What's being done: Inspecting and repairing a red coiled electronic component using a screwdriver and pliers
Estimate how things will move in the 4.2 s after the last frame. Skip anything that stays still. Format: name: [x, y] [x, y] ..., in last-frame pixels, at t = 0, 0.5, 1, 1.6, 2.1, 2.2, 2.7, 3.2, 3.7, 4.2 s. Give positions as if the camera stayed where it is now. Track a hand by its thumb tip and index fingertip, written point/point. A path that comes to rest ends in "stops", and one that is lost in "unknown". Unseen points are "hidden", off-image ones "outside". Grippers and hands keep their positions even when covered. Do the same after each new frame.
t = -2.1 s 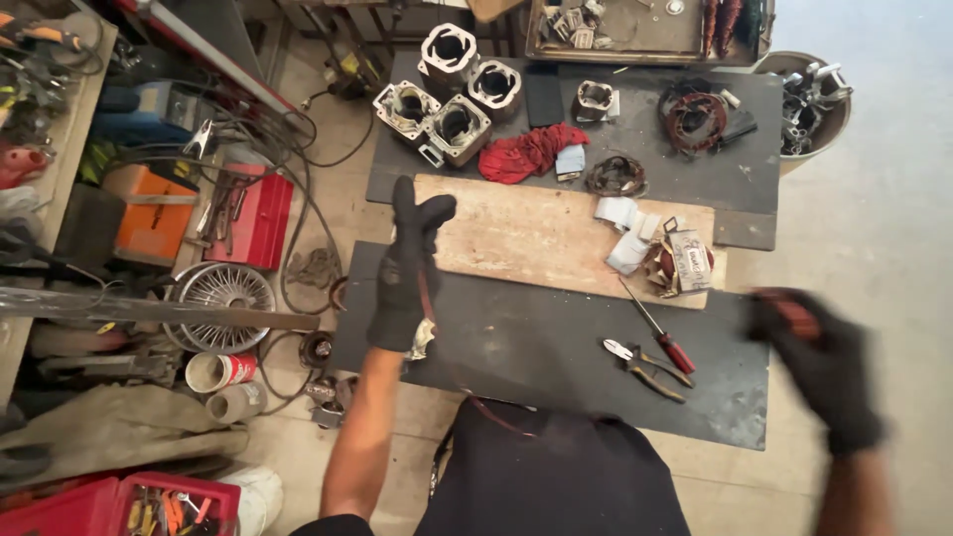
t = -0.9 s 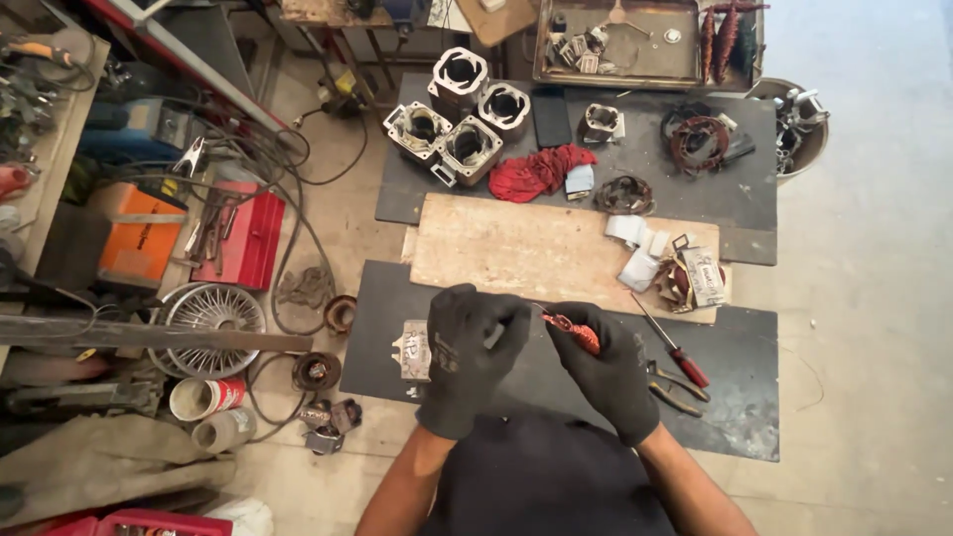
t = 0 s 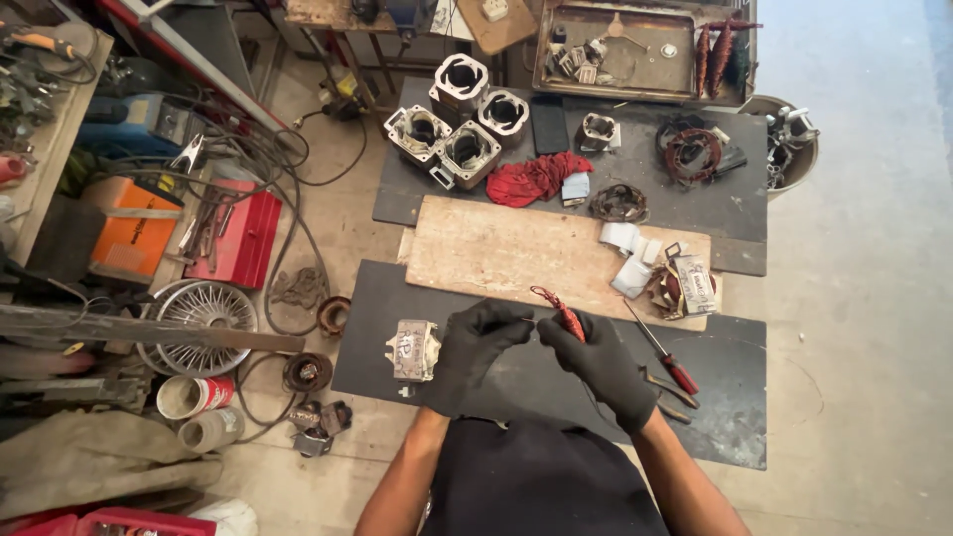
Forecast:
red coiled copper wire bundle: [570, 320] [596, 338] [594, 295] [652, 291] [753, 248] [831, 227] [752, 275] [745, 322] [719, 312] [618, 299]
square metal stator core: [414, 351] [414, 351] [414, 351] [414, 351] [414, 351] [414, 351] [414, 351] [378, 348] [360, 338] [369, 336]
left hand: [527, 325]/[522, 315] [365, 295]/[366, 291] [539, 339]/[527, 321] [170, 312]/[180, 318] [252, 310]/[252, 311] [256, 331]/[250, 331] [394, 334]/[351, 320] [371, 344]/[358, 308] [353, 323]/[328, 302] [565, 320]/[562, 293]
right hand: [538, 323]/[549, 344] [571, 345]/[584, 364] [575, 270]/[563, 291] [666, 255]/[635, 264] [776, 227]/[744, 223] [864, 221]/[829, 209] [774, 231]/[742, 245] [769, 276]/[748, 315] [734, 268]/[705, 290] [622, 287]/[614, 280]

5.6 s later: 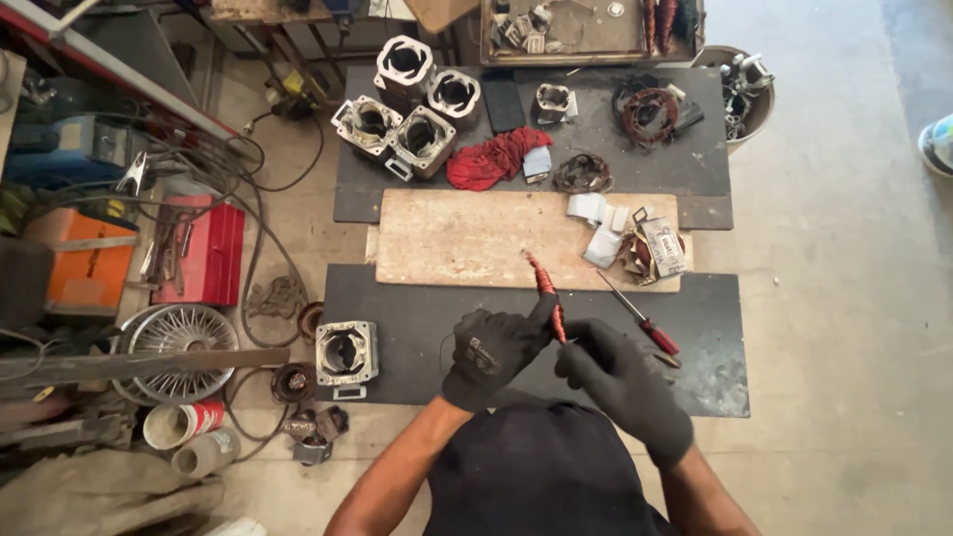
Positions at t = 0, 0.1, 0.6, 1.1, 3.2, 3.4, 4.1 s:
red coiled copper wire bundle: [549, 298] [537, 283] [511, 282] [510, 290] [503, 281] stops
left hand: [543, 318]/[552, 294] [538, 312]/[549, 289] [529, 303]/[547, 292] [530, 316]/[547, 304] [533, 312]/[548, 309] stops
right hand: [569, 344]/[554, 337] [566, 334]/[550, 342] [563, 329]/[543, 324] [562, 326]/[580, 384] [559, 330]/[577, 372] [568, 314]/[581, 370] [567, 323]/[553, 361]

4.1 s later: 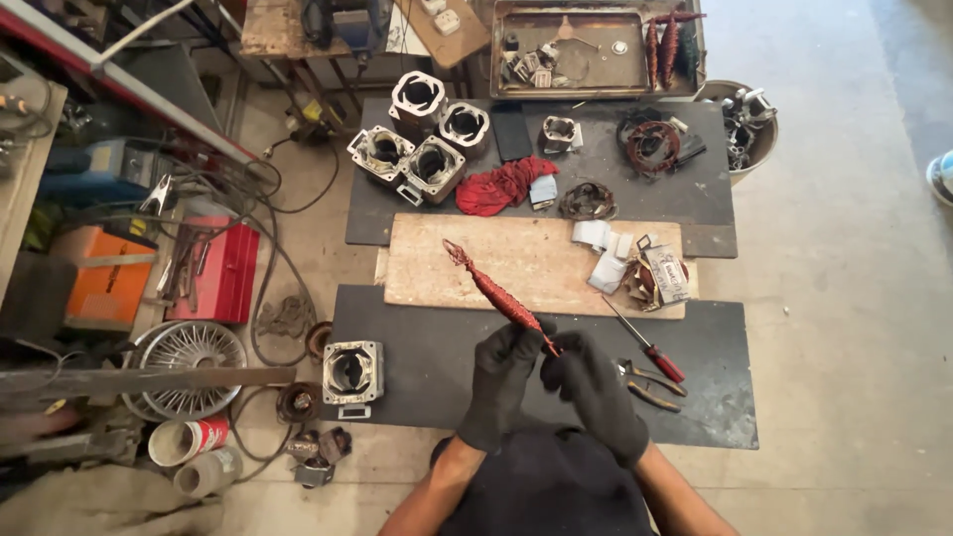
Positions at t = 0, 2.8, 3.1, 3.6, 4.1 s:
red coiled copper wire bundle: [503, 301] [507, 291] [506, 295] [484, 306] [512, 308]
right hand: [567, 346]/[554, 384] [561, 334]/[582, 372] [561, 344]/[544, 344] [573, 343]/[569, 396] [572, 350]/[595, 388]

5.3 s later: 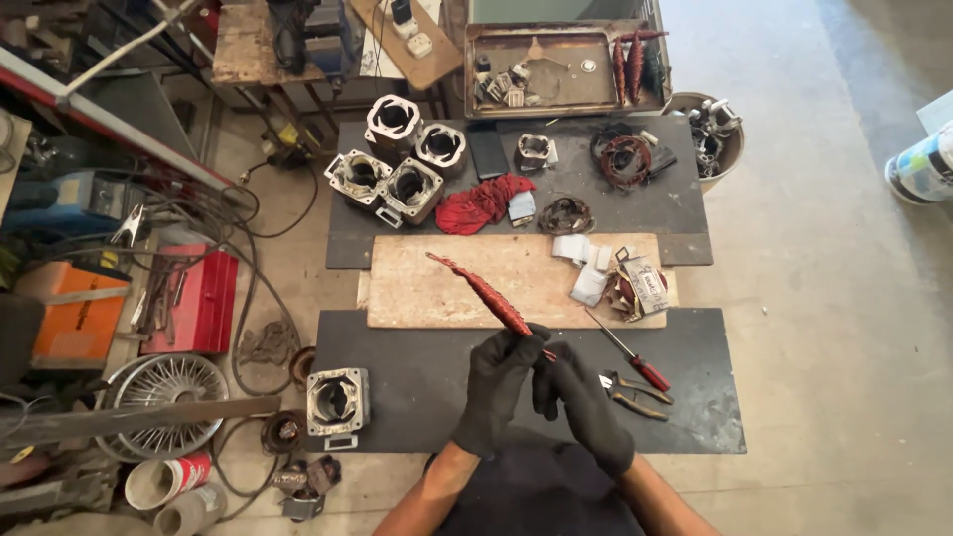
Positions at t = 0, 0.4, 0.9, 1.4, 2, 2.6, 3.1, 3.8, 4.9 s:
red coiled copper wire bundle: [496, 304] [505, 298] [584, 327] [592, 332] [600, 335] [605, 327] [613, 345] [620, 347] [603, 364]
left hand: [540, 340]/[548, 336] [544, 334]/[541, 346] [582, 370]/[577, 390] [531, 341]/[556, 357] [545, 327]/[546, 318] [555, 349]/[560, 342] [549, 363]/[564, 356] [563, 371]/[562, 366] [560, 342]/[567, 342]
right hand: [555, 351]/[537, 375] [556, 329]/[535, 348] [573, 327]/[557, 329] [605, 331]/[594, 319] [623, 330]/[613, 324] [608, 327]/[613, 331] [615, 347]/[620, 348] [598, 349]/[609, 350] [597, 373]/[599, 363]

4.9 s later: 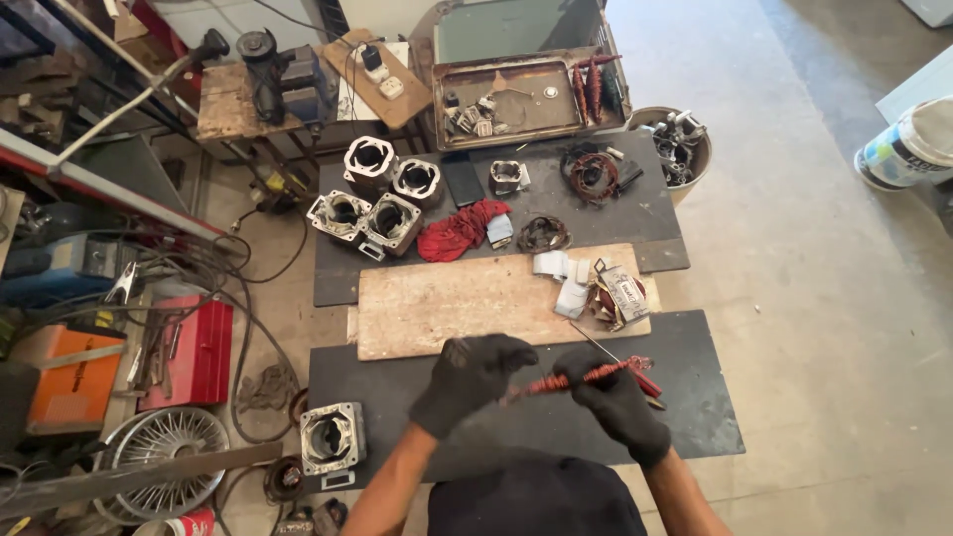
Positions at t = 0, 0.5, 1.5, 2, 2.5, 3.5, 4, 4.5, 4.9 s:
red coiled copper wire bundle: [578, 377] [579, 378] [581, 366] [583, 354] [575, 350] [586, 359] [579, 366] [577, 372] [578, 359]
left hand: [534, 359]/[540, 359] [526, 361]/[542, 363] [544, 393]/[547, 391] [550, 383]/[553, 384] [555, 388]/[551, 374] [551, 351]/[554, 353] [538, 343]/[542, 347] [528, 356]/[533, 352] [538, 372]/[538, 389]
right hand: [572, 386]/[573, 377] [576, 385]/[582, 382] [561, 377]/[569, 368] [571, 364]/[574, 361] [559, 362]/[570, 360] [595, 366]/[606, 363] [572, 375]/[589, 372] [557, 382]/[568, 375] [560, 368]/[567, 363]

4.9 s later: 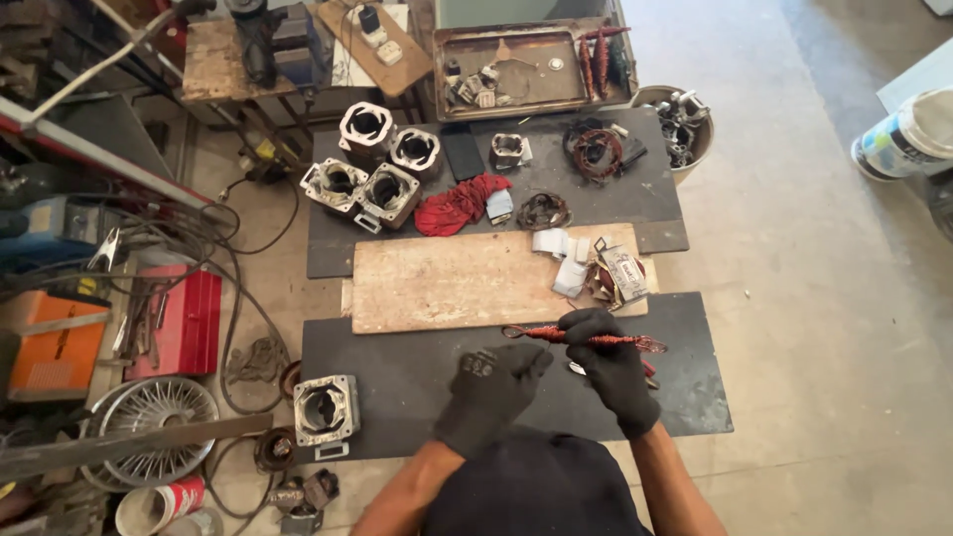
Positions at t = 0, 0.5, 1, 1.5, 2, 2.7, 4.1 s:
red coiled copper wire bundle: [584, 338] [579, 334] [586, 327] [591, 288] [516, 293] [558, 319] [579, 335]
left hand: [543, 351]/[542, 367] [551, 360]/[557, 361] [525, 359]/[532, 362] [408, 390]/[415, 409] [383, 403]/[389, 394] [479, 314]/[477, 299] [506, 342]/[514, 335]
right hand: [566, 347]/[572, 342] [567, 338]/[578, 341] [604, 330]/[602, 325] [608, 287]/[613, 274] [534, 300]/[538, 283] [582, 322]/[580, 302] [596, 335]/[589, 318]

